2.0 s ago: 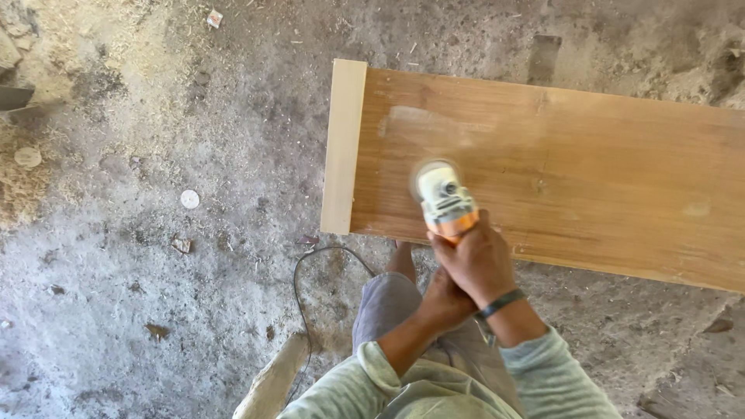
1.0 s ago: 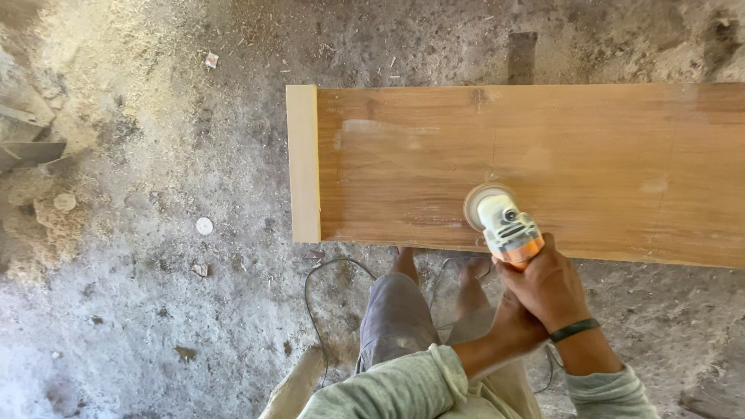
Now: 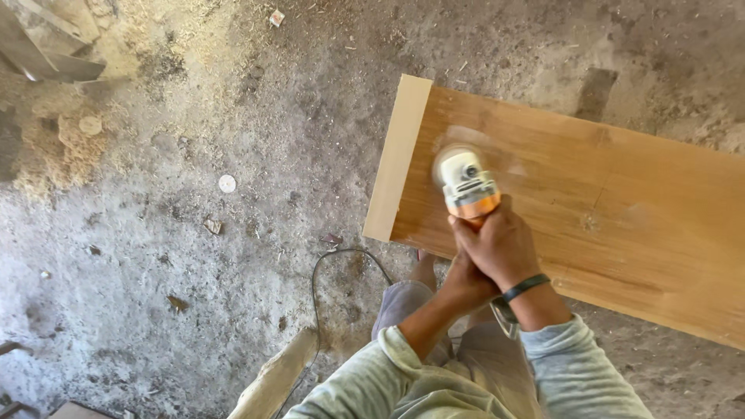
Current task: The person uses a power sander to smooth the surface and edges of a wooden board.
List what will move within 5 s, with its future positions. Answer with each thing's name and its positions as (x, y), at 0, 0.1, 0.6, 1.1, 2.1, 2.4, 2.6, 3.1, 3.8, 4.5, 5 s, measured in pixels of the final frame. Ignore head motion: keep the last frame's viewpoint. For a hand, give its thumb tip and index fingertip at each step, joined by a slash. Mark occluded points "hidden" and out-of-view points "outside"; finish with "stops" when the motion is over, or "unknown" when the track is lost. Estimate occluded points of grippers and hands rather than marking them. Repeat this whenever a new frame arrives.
orange and silver power sander: (474, 201) (456, 203) (500, 216) (576, 231) (742, 288) (640, 256) (599, 241) (494, 224) (699, 280) (511, 274) (621, 306)
left hand: (525, 277)/(500, 230) (512, 274)/(490, 231) (551, 291)/(525, 245) (618, 312)/(597, 263) (711, 383)/(680, 304) (650, 351)/(614, 273) (614, 332)/(583, 258) (548, 304)/(533, 261) (672, 366)/(647, 297) (549, 340)/(542, 310) (658, 406)/(640, 349)
right hand: (455, 219)/(492, 210) (441, 222)/(475, 211) (481, 235)/(519, 222) (554, 246)/(590, 242) (702, 282)/(722, 287) (610, 258)/(648, 266) (570, 245)/(610, 252) (486, 241)/(519, 233) (658, 273)/(682, 275) (503, 292)/(542, 277) (604, 320)/(645, 313)

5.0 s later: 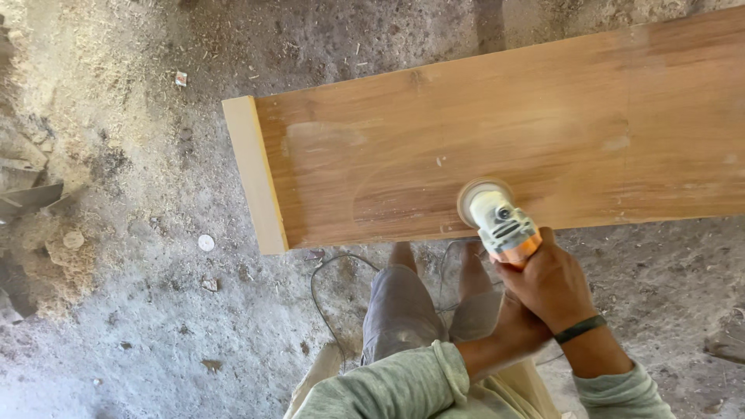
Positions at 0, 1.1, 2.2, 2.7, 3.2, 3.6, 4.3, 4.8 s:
orange and silver power sander: (514, 243) (394, 259) (448, 252) (365, 216) (350, 159) (317, 160) (437, 151) (527, 132)
left hand: (574, 326)/(550, 276) (462, 312)/(441, 275) (498, 317)/(487, 283) (424, 282)/(401, 238) (387, 239)/(352, 189) (363, 229)/(332, 186) (491, 223)/(441, 174) (570, 221)/(523, 164)
right hand: (498, 264)/(532, 242) (392, 279)/(416, 256) (430, 271)/(457, 251) (351, 239)/(380, 215) (330, 183)/(373, 161) (301, 184)/(339, 162) (411, 171)/(455, 153) (495, 153)/(537, 134)

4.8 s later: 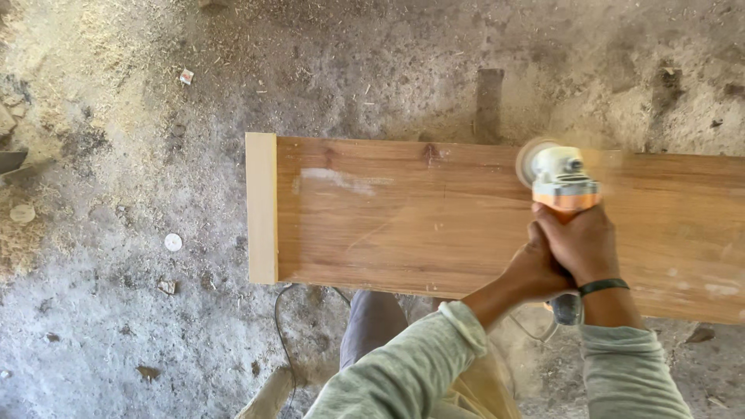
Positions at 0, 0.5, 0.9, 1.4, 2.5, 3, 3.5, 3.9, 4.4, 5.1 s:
orange and silver power sander: (567, 196) (563, 188) (475, 187) (369, 196) (461, 233) (539, 226) (361, 198) (403, 210) (477, 219) (610, 236)
left hand: (593, 284)/(554, 223) (573, 280)/(531, 222) (499, 268)/(461, 215) (410, 257)/(376, 217) (508, 302)/(478, 254) (541, 311)/(506, 251) (411, 255)/(376, 216) (455, 272)/(415, 226) (522, 282)/(485, 235) (628, 317)/(597, 258)
right hand: (537, 207)/(573, 199) (530, 197)/(550, 196) (444, 199)/(467, 190) (349, 212)/(383, 201) (437, 245)/(472, 237) (502, 230)/(527, 231) (345, 218)/(380, 204) (381, 228)/(417, 217) (454, 233)/(491, 226) (582, 240)/(611, 236)

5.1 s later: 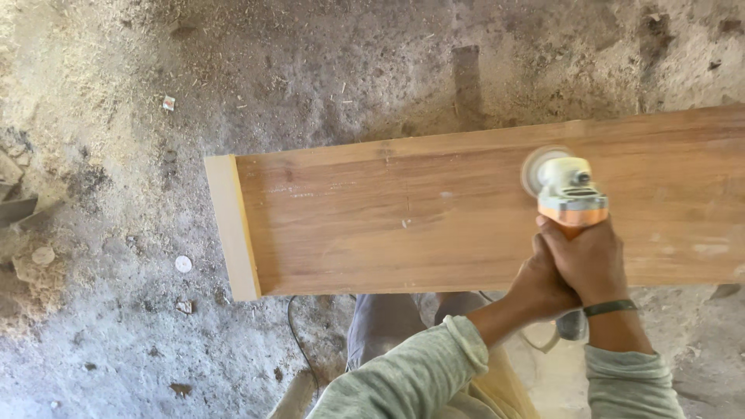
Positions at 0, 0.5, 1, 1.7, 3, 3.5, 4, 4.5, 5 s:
orange and silver power sander: (573, 209) (453, 212) (395, 228) (515, 203) (490, 179) (518, 184) (610, 166) (717, 163) outside
left hand: (601, 292)/(565, 234) (490, 282)/(466, 234) (460, 274)/(433, 242) (592, 253)/(558, 223) (533, 248)/(485, 207) (586, 245)/(543, 202) (684, 232)/(646, 192) outside outside
right hand: (541, 218)/(575, 209) (428, 228)/(467, 216) (382, 248)/(411, 227) (506, 224)/(537, 202) (463, 198)/(484, 185) (497, 208)/(533, 191) (595, 190)/(633, 173) (703, 183)/(740, 172) outside

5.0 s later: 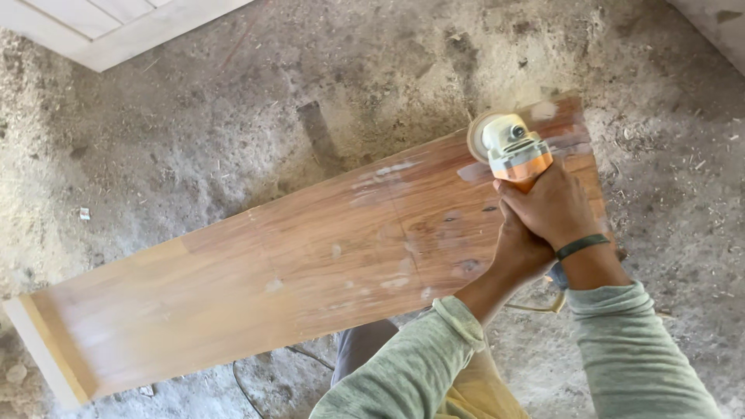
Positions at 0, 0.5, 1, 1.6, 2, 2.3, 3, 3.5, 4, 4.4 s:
orange and silver power sander: (521, 162) (604, 142) (577, 152) (490, 173) (440, 189) (408, 200) (246, 239) (332, 231) (434, 189) (501, 173)
left hand: (580, 232)/(535, 187) (636, 234)/(585, 188) (609, 239)/(565, 187) (525, 257)/(487, 206) (476, 269)/(438, 228) (441, 279)/(406, 236) (298, 283)/(273, 252) (397, 267)/(367, 237) (499, 239)/(472, 208) (556, 227)/(532, 192)
right hand: (497, 185)/(526, 164) (573, 161)/(618, 157) (547, 169)/(589, 167) (466, 190)/(502, 179) (417, 207)/(453, 195) (383, 218)/(419, 207) (240, 263)/(261, 237) (329, 255)/(350, 228) (421, 210)/(453, 191) (479, 191)/(513, 177)

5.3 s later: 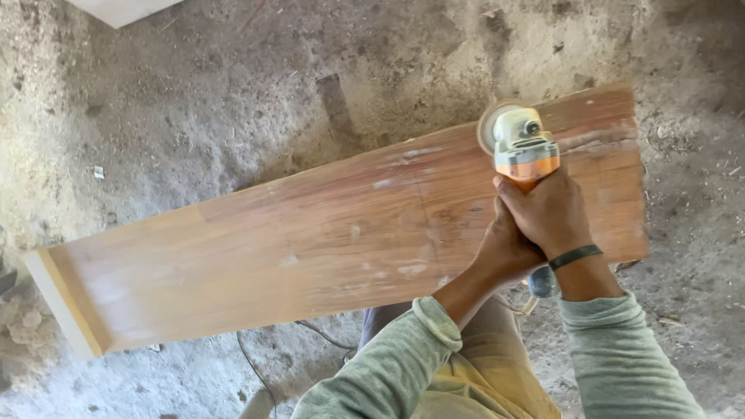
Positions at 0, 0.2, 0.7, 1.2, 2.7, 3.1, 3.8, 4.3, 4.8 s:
orange and silver power sander: (527, 161) (473, 173) (367, 193) (392, 211) (626, 193) (609, 178) (548, 192) (473, 203) (408, 235)
left hand: (567, 246)/(518, 196) (516, 249)/(471, 198) (413, 256)/(380, 210) (453, 265)/(422, 228) (665, 276)/(640, 219) (637, 268)/(610, 208) (574, 274)/(540, 214) (506, 279)/(475, 223) (477, 291)/(461, 259)
right hand: (499, 182)/(529, 169) (449, 191)/(489, 174) (351, 214)/(382, 201) (380, 235)/(406, 215) (598, 207)/(631, 198) (578, 196)/(616, 193) (521, 204)/(555, 198) (448, 217)/(483, 211) (404, 254)/(431, 235)

